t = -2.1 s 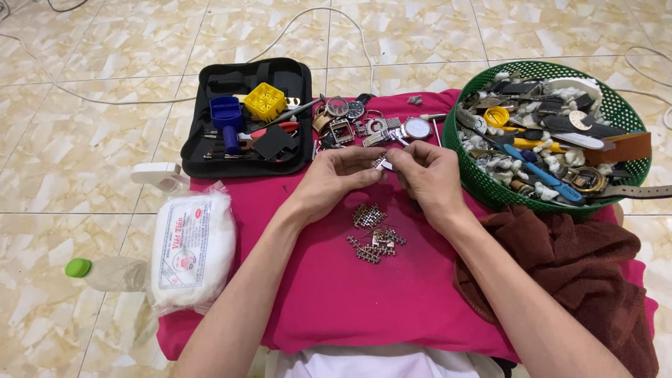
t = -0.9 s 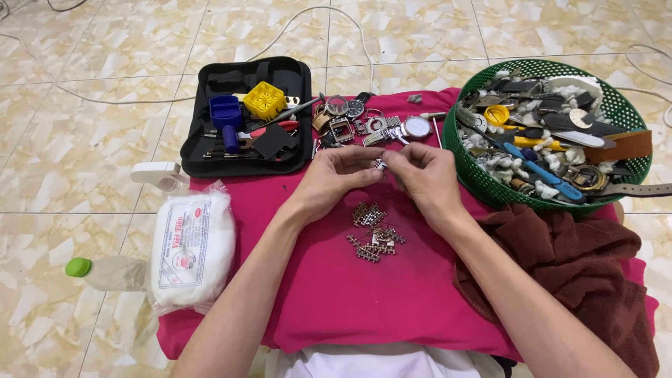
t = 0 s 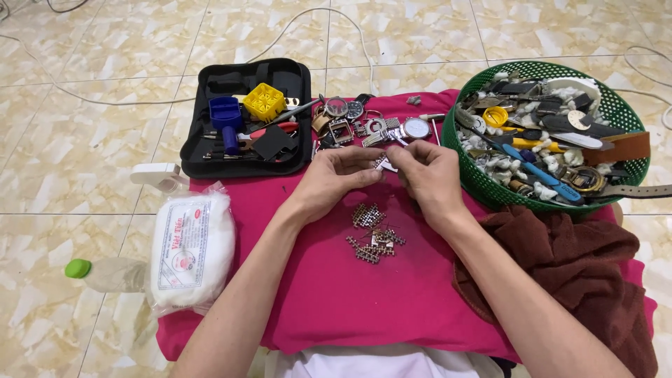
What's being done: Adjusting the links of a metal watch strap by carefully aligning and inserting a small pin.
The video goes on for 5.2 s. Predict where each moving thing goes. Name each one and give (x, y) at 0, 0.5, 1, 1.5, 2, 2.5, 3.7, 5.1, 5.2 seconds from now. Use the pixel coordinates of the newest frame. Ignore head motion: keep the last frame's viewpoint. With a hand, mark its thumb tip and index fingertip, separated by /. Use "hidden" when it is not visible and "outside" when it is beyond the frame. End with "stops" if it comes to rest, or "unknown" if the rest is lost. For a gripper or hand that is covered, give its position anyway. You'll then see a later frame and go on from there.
left hand: (384, 181)/(382, 153) (382, 179)/(382, 152) (383, 180)/(383, 153) (382, 181)/(382, 153) (382, 178)/(382, 152) (383, 179)/(382, 151) (381, 180)/(381, 152) (373, 169)/(377, 142) (377, 169)/(378, 143)
right hand: (392, 156)/(396, 170) (395, 151)/(396, 167) (384, 161)/(388, 175) (386, 160)/(388, 173) (391, 157)/(395, 171) (380, 164)/(384, 178) (383, 163)/(386, 177) (395, 150)/(391, 160) (394, 149)/(390, 154)

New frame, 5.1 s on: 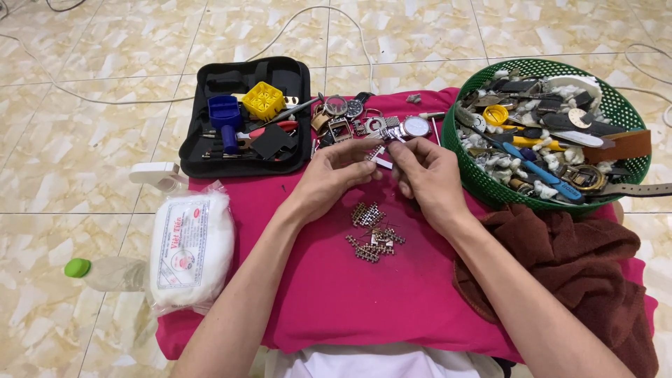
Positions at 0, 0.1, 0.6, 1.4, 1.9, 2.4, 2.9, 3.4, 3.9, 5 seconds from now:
right hand: (396, 148)/(392, 158) (395, 148)/(391, 153) (387, 155)/(383, 159) (393, 156)/(388, 164) (395, 155)/(391, 163) (392, 155)/(390, 166) (388, 158)/(391, 171) (384, 162)/(386, 174) stops

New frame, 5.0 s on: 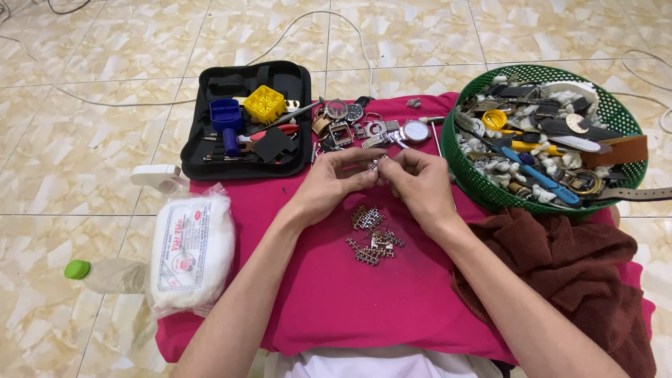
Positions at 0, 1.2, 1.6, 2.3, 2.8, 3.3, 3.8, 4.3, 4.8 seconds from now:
left hand: (378, 176)/(382, 150) (381, 179)/(385, 154) (381, 178)/(384, 152) (383, 176)/(383, 149) (380, 169)/(380, 140) (378, 169)/(374, 141) (377, 167)/(370, 141) (375, 168)/(365, 142) (373, 163)/(369, 143)
right hand: (381, 163)/(384, 176) (392, 157)/(395, 172) (385, 161)/(391, 176) (394, 152)/(395, 165) (398, 155)/(397, 168) (382, 160)/(382, 170) (386, 162)/(381, 162) stops

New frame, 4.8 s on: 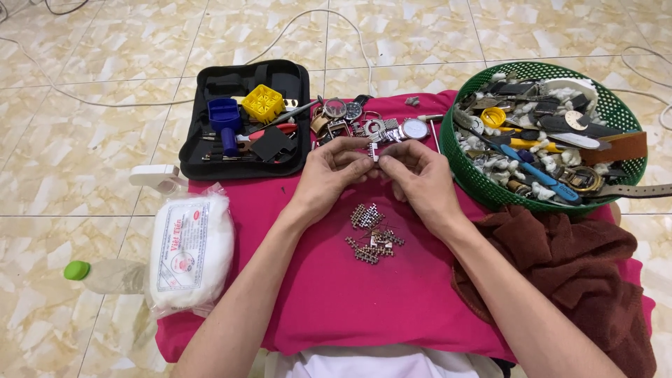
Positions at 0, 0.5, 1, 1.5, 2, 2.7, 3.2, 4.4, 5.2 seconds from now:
left hand: (372, 162)/(368, 142) (372, 162)/(370, 142) (372, 167)/(376, 148) (372, 168)/(378, 150) (372, 170)/(378, 152) (371, 168)/(377, 151) (372, 167)/(377, 151) (371, 167)/(372, 149) (373, 170)/(377, 154)
right hand: (384, 162)/(383, 157) (384, 165)/(384, 168) (377, 169)/(387, 179) (380, 170)/(388, 179) (381, 168)/(389, 177) (383, 167)/(390, 176) (380, 170)/(386, 177) stops

